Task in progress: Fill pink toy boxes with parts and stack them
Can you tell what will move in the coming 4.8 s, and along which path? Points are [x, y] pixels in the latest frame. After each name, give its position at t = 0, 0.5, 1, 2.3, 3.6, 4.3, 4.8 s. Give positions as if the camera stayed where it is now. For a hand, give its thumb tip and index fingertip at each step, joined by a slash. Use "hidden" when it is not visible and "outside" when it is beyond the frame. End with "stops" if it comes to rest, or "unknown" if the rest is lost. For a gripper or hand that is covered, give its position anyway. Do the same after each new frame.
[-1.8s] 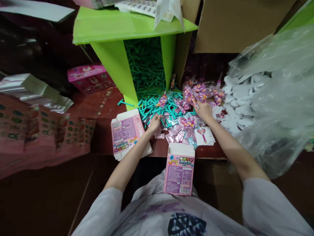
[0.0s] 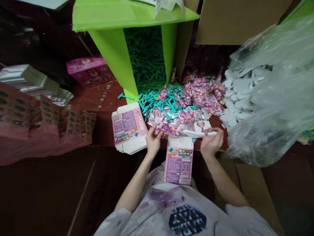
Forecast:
pink toy box: [179, 163] [179, 165] [178, 166] [179, 158] [167, 170] [166, 173] [80, 51]
bag of colorful beads: [169, 129] [177, 140] hidden hidden hidden hidden hidden
left hand: [163, 131]/[159, 125] [174, 136]/[178, 135] [177, 151]/[176, 153] [178, 142]/[180, 145] [158, 150]/[160, 143] [161, 159]/[158, 159] [53, 195]/[50, 189]
right hand: [218, 129]/[212, 129] [197, 138]/[193, 140] [186, 143]/[184, 146] [188, 137]/[188, 140] [176, 151]/[174, 149] [173, 162]/[173, 159] unknown

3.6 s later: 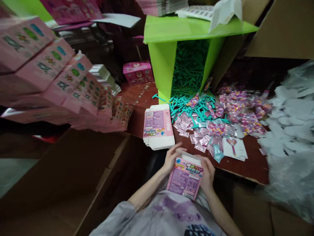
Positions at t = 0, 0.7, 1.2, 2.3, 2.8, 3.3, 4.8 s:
pink toy box: [185, 176] [184, 179] [160, 56] outside outside outside hidden
pink toy box: [158, 126] [158, 126] [158, 126] [156, 123] [157, 123] [158, 121] [190, 177]
left hand: [181, 153]/[183, 147] [182, 163]/[178, 162] [103, 161]/[102, 156] [154, 134]/[151, 125] [158, 136]/[154, 125] [137, 120]/[148, 117] [191, 150]/[190, 146]
right hand: [199, 160]/[197, 157] [193, 170]/[193, 167] [137, 89]/[138, 9] [163, 129]/[167, 127] [164, 125]/[169, 122] [167, 124]/[170, 121] [207, 155]/[206, 154]

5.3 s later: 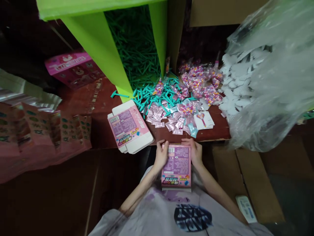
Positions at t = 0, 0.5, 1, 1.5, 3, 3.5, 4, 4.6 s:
pink toy box: [177, 167] [176, 153] [182, 161] stops
bag of colorful beads: hidden hidden hidden hidden [218, 99] [219, 97] [219, 94] [183, 133]
white instruction card: [204, 119] [205, 119] [185, 139] hidden hidden hidden hidden hidden
white plastic pegboard: hidden hidden hidden hidden hidden hidden [237, 85] [182, 119]
left hand: [168, 141]/[168, 145] [209, 175]/[203, 170] [195, 151]/[193, 152] [163, 121]/[164, 120] [186, 140]/[190, 137] [187, 142]/[189, 140] [181, 135]/[183, 132] [177, 122]/[175, 121]
right hand: [192, 138]/[186, 141] [210, 122]/[214, 120] [193, 136]/[193, 138] [195, 118]/[194, 117] [223, 96]/[225, 100] unknown

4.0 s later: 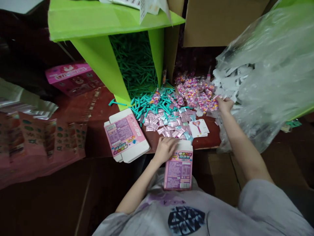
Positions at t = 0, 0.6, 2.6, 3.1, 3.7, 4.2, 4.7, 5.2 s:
pink toy box: [179, 167] [179, 168] [174, 176] [172, 173] hidden hidden hidden hidden
pink toy box: [126, 135] [126, 135] [126, 135] [126, 135] [126, 135] [126, 135] [125, 137] [128, 144]
bag of colorful beads: [212, 105] [179, 141] hidden hidden hidden hidden hidden hidden
white plastic pegboard: [227, 97] [178, 128] hidden hidden hidden hidden hidden hidden
left hand: [176, 144]/[179, 141] [173, 131]/[171, 130] [170, 157]/[166, 146] [170, 172]/[165, 164] outside [59, 170]/[56, 162] [126, 147]/[110, 148] [103, 146]/[116, 139]
right hand: [216, 97]/[218, 100] [180, 141]/[180, 137] [182, 158]/[183, 155] unknown

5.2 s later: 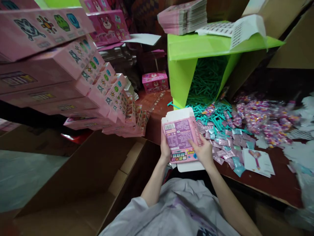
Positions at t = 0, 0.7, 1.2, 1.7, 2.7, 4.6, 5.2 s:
pink toy box: [182, 139] [213, 190] [217, 193] [224, 193] [216, 188] stops
bag of colorful beads: hidden hidden hidden hidden hidden [298, 140] [226, 158]
white instruction card: [258, 161] [258, 161] [258, 161] [248, 162] [230, 162] hidden hidden
left hand: [166, 132]/[172, 131] [209, 161]/[212, 164] [217, 164]/[216, 162] [216, 164]/[216, 166] [235, 163]/[235, 161] [219, 157]/[217, 157] [217, 156]/[213, 142]
right hand: [191, 140]/[191, 136] [232, 170]/[227, 171] [235, 174]/[233, 173] unknown

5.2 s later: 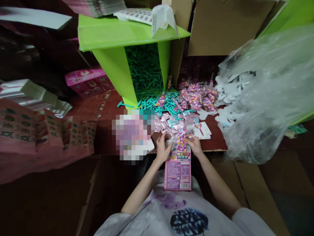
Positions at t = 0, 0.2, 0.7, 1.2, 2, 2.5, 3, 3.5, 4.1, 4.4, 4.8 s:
pink toy box: [178, 169] [178, 169] [178, 169] [178, 169] [179, 169] [179, 172] [177, 169] [176, 172] [177, 176] [178, 175] [171, 179]
bag of colorful beads: [180, 140] [179, 140] [178, 143] [182, 143] [190, 141] [183, 144] hidden hidden hidden hidden hidden
left hand: [173, 142]/[168, 131] [172, 136]/[173, 131] [170, 135]/[171, 129] [179, 134]/[177, 129] [177, 144]/[173, 145] [174, 146]/[176, 147] [167, 151]/[171, 148] unknown
right hand: [183, 138]/[184, 137] [181, 139]/[183, 138] [180, 140]/[179, 143] [187, 141]/[187, 142] [201, 140]/[203, 142] [188, 146]/[189, 135] [182, 151]/[184, 148] [189, 153]/[184, 149] [191, 159]/[187, 159] [187, 159]/[187, 159] [178, 170]/[175, 160]

